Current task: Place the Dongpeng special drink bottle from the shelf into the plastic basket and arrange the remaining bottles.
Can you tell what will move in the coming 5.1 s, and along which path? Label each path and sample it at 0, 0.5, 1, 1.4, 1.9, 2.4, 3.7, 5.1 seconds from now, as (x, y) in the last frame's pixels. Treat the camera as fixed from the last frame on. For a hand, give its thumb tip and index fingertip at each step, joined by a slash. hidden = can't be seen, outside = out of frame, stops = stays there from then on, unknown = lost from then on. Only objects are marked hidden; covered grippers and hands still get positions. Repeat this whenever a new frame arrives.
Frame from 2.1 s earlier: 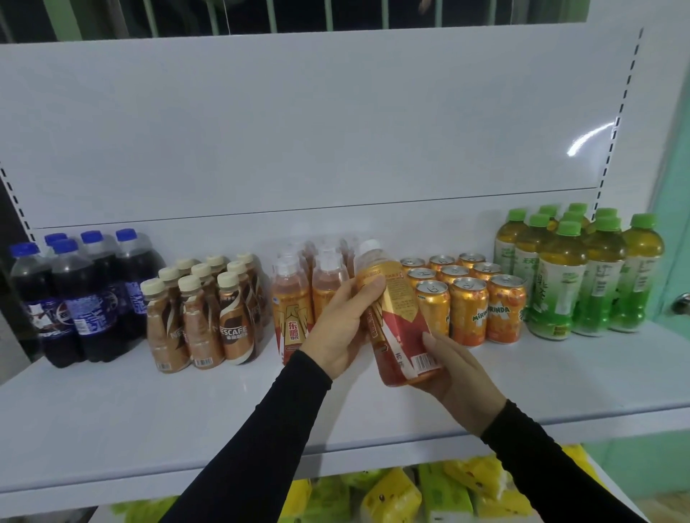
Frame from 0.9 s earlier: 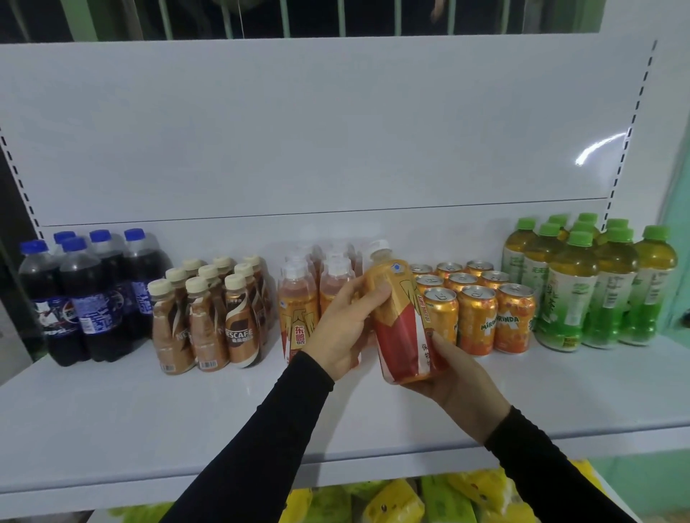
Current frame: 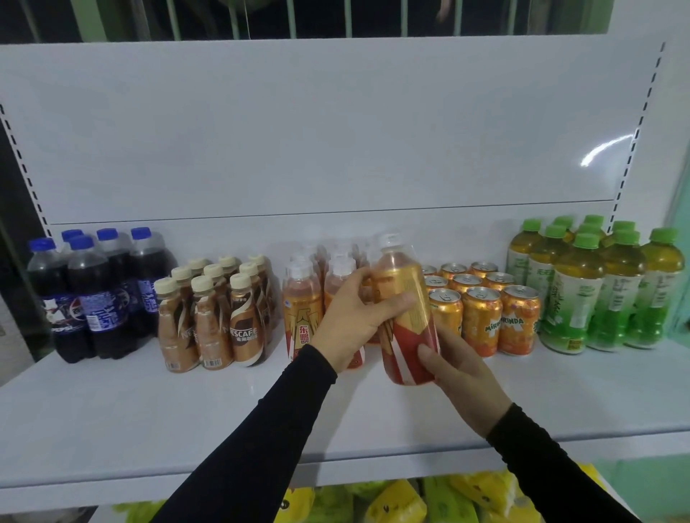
gold and red Dongpeng drink bottle: (403, 313) (421, 313) (410, 302) (424, 300) (420, 298) (458, 344) outside outside
left hand: (412, 297)/(391, 272) (413, 350)/(412, 281) (410, 271)/(388, 232) (411, 250)/(412, 265) (409, 255)/(384, 244) (442, 319)/(420, 286) outside outside
right hand: (415, 348)/(407, 317) (413, 359)/(430, 309) (431, 343)/(427, 296) (413, 359)/(446, 278) (434, 343)/(442, 283) (471, 399)/(487, 344) unknown

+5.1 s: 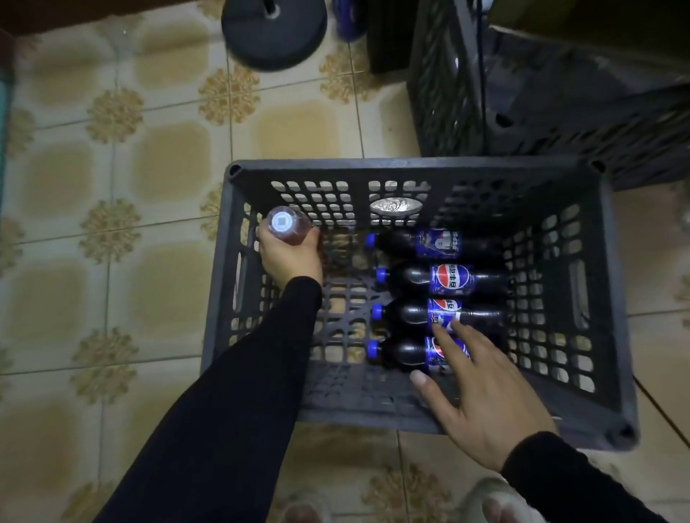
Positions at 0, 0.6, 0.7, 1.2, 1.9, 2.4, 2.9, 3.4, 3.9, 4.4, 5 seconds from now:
gold and red Dongpeng drink bottle: (290, 228) (288, 226) (290, 228) (264, 246) (264, 246) hidden hidden hidden hidden hidden hidden
left hand: (320, 230)/(275, 220) (315, 232)/(267, 231) (316, 237)/(274, 239) (247, 274)/(227, 236) unknown
right hand: (424, 373)/(435, 317) (422, 375)/(433, 327) (423, 373)/(434, 325) (463, 407)/(453, 252) unknown

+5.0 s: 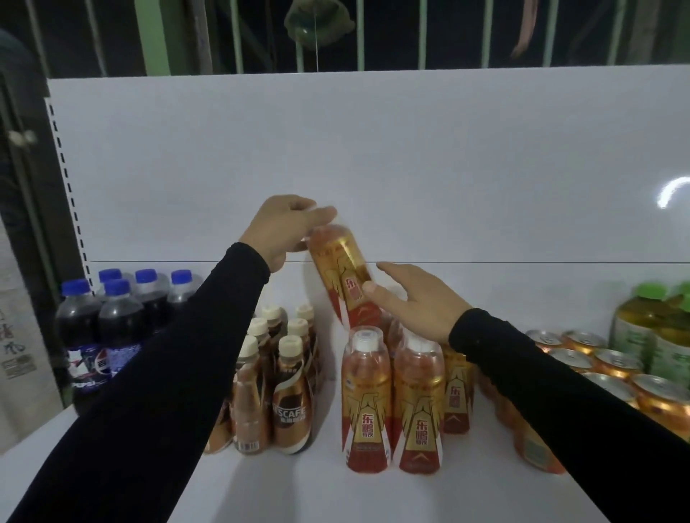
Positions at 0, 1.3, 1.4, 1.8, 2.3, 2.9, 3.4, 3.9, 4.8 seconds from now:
gold and red Dongpeng drink bottle: (342, 270) (366, 250) (370, 247) (370, 245) (375, 251) (368, 250) (370, 249) (381, 244) (380, 256)
left hand: (334, 209)/(320, 209) (360, 206)/(353, 214) (362, 214)/(355, 217) (373, 221)/(361, 226) (367, 225)/(357, 231) (358, 220)/(348, 228) (364, 220)/(351, 222) (350, 207)/(349, 216) (366, 217)/(369, 239)
right hand: (368, 284)/(372, 267) (371, 280)/(386, 254) (390, 267)/(377, 264) (370, 287)/(391, 248) (388, 279)/(388, 256) (377, 286)/(389, 252) (392, 274)/(383, 263) (391, 279)/(397, 249) (372, 297)/(395, 221)

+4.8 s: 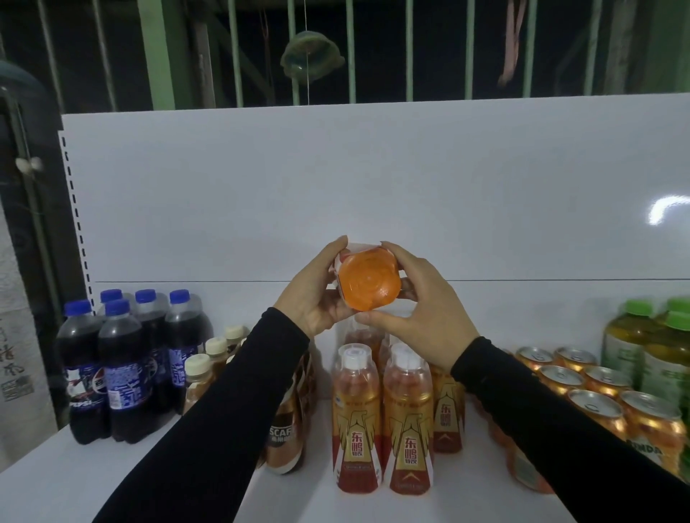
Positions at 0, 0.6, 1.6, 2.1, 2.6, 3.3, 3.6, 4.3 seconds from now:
gold and red Dongpeng drink bottle: (367, 276) (371, 262) (386, 267) (370, 265) (352, 279) (354, 341) (357, 341) hidden
left hand: (353, 239)/(358, 259) (381, 271)/(361, 225) (382, 292)/(374, 242) (345, 212)/(349, 215) (352, 219)/(344, 211) (361, 327)/(352, 311) (355, 348)/(357, 333) (401, 330)/(396, 308)
right hand: (355, 315)/(379, 243) (378, 289)/(377, 258) (393, 308)/(410, 261) (381, 290)/(387, 261) (375, 296)/(382, 270) (395, 334)/(399, 317) (396, 334)/(398, 316) (419, 327)/(421, 304)

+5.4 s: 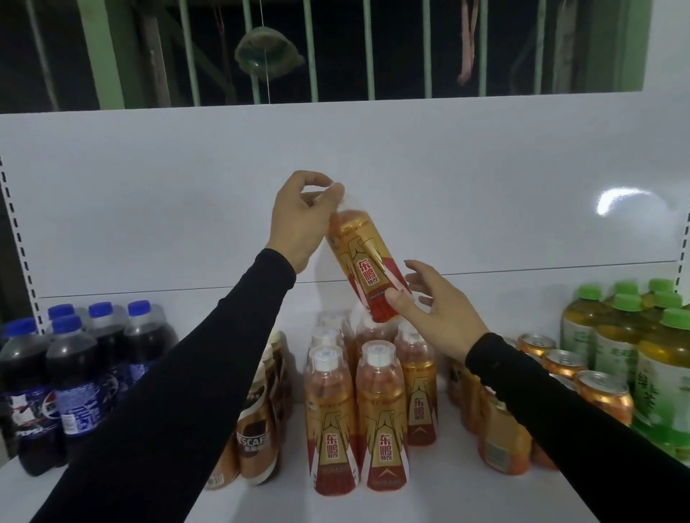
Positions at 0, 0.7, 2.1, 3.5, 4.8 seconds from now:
gold and red Dongpeng drink bottle: (364, 259) (404, 296) (412, 294) (416, 288) (419, 296)
left hand: (339, 185)/(332, 186) (377, 249)/(385, 252) (405, 260)/(384, 255) (420, 265)/(389, 249) (406, 258)/(388, 261)
right hand: (386, 289)/(401, 259) (434, 307)/(406, 307) (434, 304)/(412, 310) (431, 308)/(413, 302) (412, 348)/(421, 256)

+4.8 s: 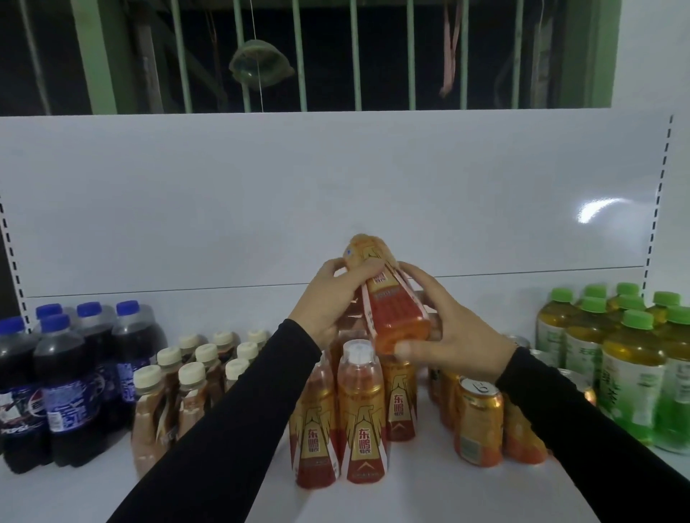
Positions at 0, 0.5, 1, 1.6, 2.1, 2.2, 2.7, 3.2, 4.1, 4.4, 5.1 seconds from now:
gold and red Dongpeng drink bottle: (388, 294) (424, 287) (433, 288) (365, 265) (345, 298) (348, 308) (353, 339) (355, 342) hidden hidden hidden
gold and red Dongpeng drink bottle: (400, 391) (400, 391) (400, 391) (400, 391) (400, 391) (400, 391) (400, 391) (400, 391) (435, 365) (471, 337) (465, 329)
left hand: (384, 261)/(369, 264) (422, 266)/(405, 235) (419, 295)/(411, 253) (351, 196)/(348, 195) (348, 240)/(342, 238) (353, 253)/(346, 249) (366, 326)/(355, 314) (366, 336)/(358, 322) (421, 316)/(405, 302) (429, 269)/(419, 265) (428, 289)/(417, 290)
right hand: (384, 344)/(395, 259) (414, 331)/(429, 278) (432, 326)/(444, 273) (367, 294)/(369, 258) (377, 339)/(382, 306) (379, 347)/(382, 311) (388, 354)/(390, 315) (388, 354)/(391, 314) (421, 357)/(426, 327) (423, 357)/(421, 321) (447, 318)/(429, 323)

